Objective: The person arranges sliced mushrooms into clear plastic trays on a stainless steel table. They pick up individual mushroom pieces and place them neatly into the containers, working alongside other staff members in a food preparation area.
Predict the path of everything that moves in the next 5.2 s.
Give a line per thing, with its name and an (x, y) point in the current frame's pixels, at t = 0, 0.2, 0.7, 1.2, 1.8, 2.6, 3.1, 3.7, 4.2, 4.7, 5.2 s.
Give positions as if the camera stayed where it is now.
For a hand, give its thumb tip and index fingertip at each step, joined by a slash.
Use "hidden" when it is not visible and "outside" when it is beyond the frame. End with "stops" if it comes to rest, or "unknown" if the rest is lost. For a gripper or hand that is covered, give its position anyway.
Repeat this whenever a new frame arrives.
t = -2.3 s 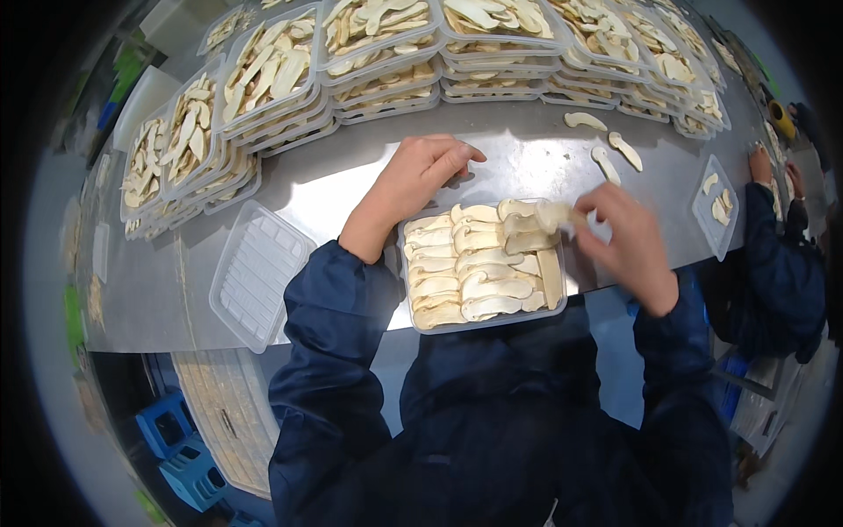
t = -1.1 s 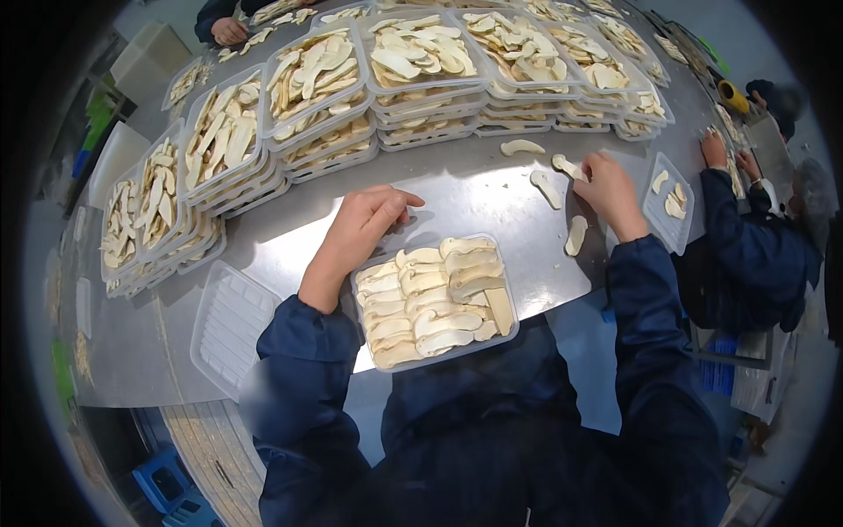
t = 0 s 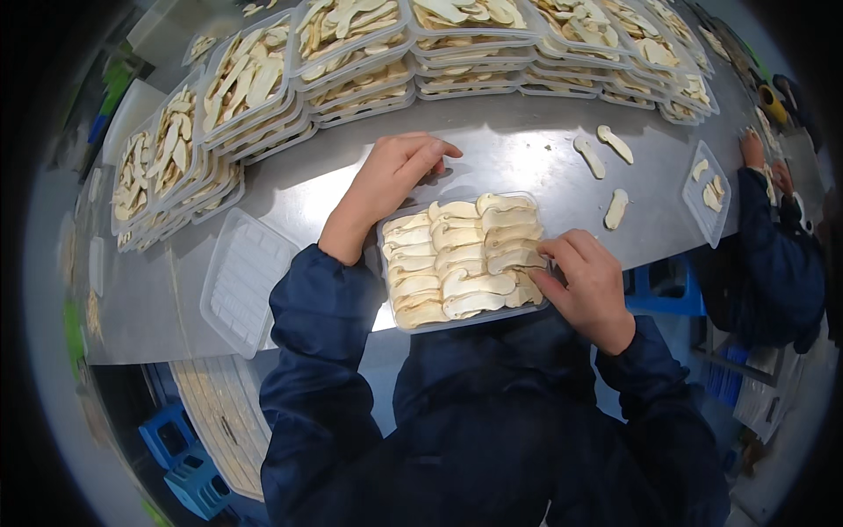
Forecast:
pale mushroom slice: (615, 209) (615, 209) (615, 209) (615, 209) (615, 209) (615, 209) (601, 197) (598, 208) (526, 306) (520, 298) (520, 298)
curved pale mushroom slice: (615, 144) (615, 144) (617, 147) (519, 278) (515, 271) hidden hidden hidden hidden hidden hidden
white mushroom slice: (589, 157) (589, 157) (589, 157) (589, 157) (587, 152) (519, 286) (517, 284) (517, 284) (517, 284) hidden hidden
left hand: (443, 145)/(455, 156) (436, 148)/(448, 160) (439, 147)/(451, 158) (445, 143)/(455, 159) (440, 145)/(453, 158) (440, 142)/(455, 157) (443, 144)/(454, 157) (440, 145)/(452, 157) (447, 144)/(456, 156) (446, 144)/(455, 156) (432, 130)/(447, 144)
right hand: (544, 266)/(549, 252) (605, 197)/(612, 183) (625, 166)/(631, 157) (540, 290)/(541, 265) (600, 170)/(610, 168) (548, 291)/(546, 271) (612, 217)/(623, 214) (614, 219)/(620, 209) (550, 313)/(546, 291) (564, 272)/(565, 254) (528, 180)/(522, 189)

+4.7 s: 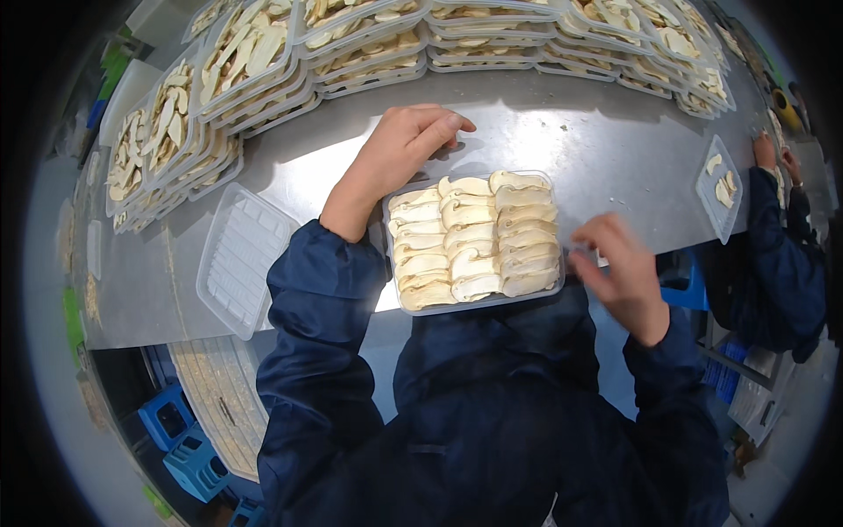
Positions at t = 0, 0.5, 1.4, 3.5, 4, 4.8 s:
clear tray of neatly arranged mushroom slices: (474, 241) (479, 239) (639, 200) (739, 121) stops
left hand: (460, 117)/(468, 130) (445, 101)/(460, 117) (427, 107)/(447, 123) (376, 218)/(396, 211) (383, 216)/(397, 206) (357, 228)/(381, 220)
right hand: (577, 257)/(579, 239) (543, 160)/(536, 168) (696, 211)/(692, 214) unknown

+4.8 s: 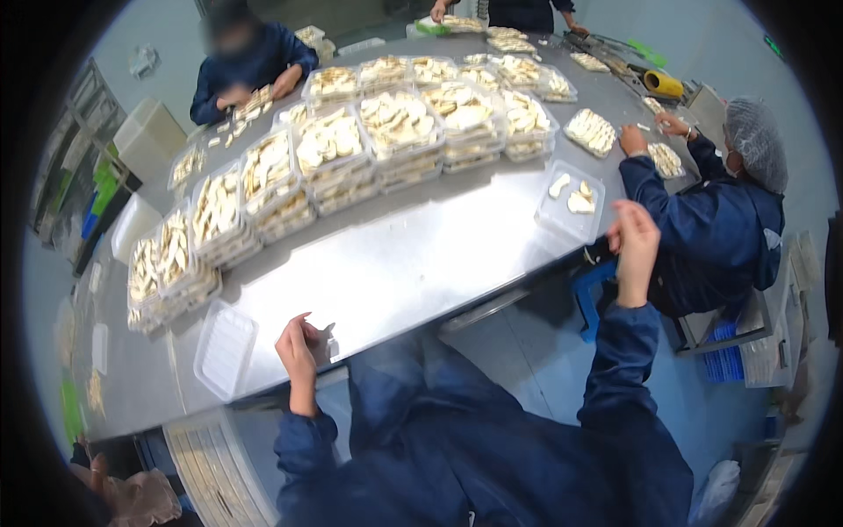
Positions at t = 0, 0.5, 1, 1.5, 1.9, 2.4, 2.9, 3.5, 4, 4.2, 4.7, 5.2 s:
clear plastic tray: (524, 115) (536, 117) (562, 109) (536, 201) (357, 281) (294, 288) (370, 238) (383, 198) (377, 318) (378, 316) (375, 306) (369, 312)
clear tray of loose mushroom slices: hidden hidden hidden (530, 239) (377, 315) (314, 322) (243, 310) stops
pile of loose mushroom slices: hidden (537, 115) (562, 110) (541, 205) (359, 281) (295, 290) (371, 241) (358, 256) (376, 242) (388, 238) (374, 239) (374, 239)
left hand: (293, 318)/(310, 314) (353, 274)/(368, 279) (351, 294)/(361, 291) (415, 317)/(426, 304) (400, 350)/(409, 316) (341, 316)/(346, 296) (282, 301)/(283, 286) (315, 292)/(303, 267) (341, 316)/(339, 297) (346, 303)/(345, 287) (345, 297)/(340, 284) (344, 302)/(339, 292)
right hand: (623, 207)/(612, 203) (567, 139)/(564, 140) (598, 140)/(596, 140) (584, 183)/(580, 182) (373, 224)/(374, 230) (327, 249)/(333, 251) (422, 220)/(429, 219) (461, 221)/(464, 222) (435, 242)/(441, 235) (453, 215)/(461, 206) (411, 244)/(410, 234) (415, 262)/(417, 254)

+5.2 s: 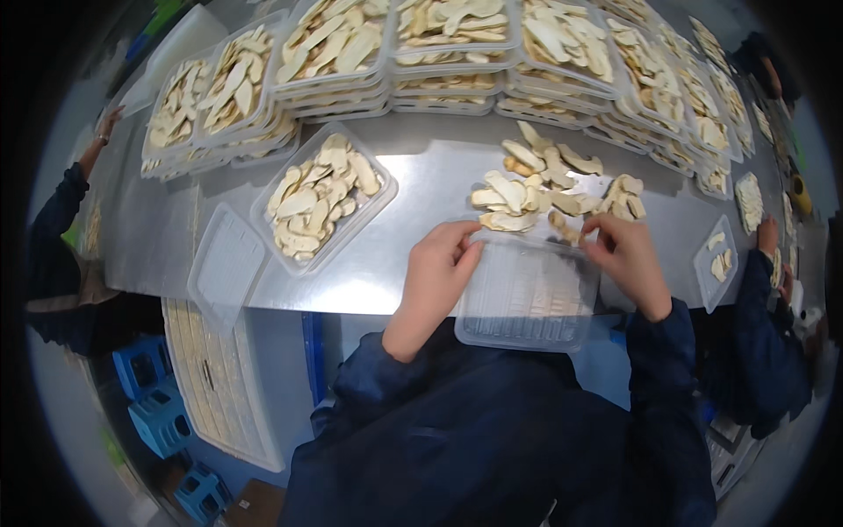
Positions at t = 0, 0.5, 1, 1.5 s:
pile of loose mushroom slices: (547, 187) (537, 183) (529, 188) (529, 188)
small brownish mushroom slice: (566, 229) (491, 261) stops
left hand: (478, 245)/(476, 227) (469, 247)/(470, 230) (473, 248)/(472, 229) (463, 240)/(463, 213)
right hand: (585, 245)/(588, 235) (532, 224)/(539, 195) (531, 169)/(530, 162) (542, 164)/(547, 156)

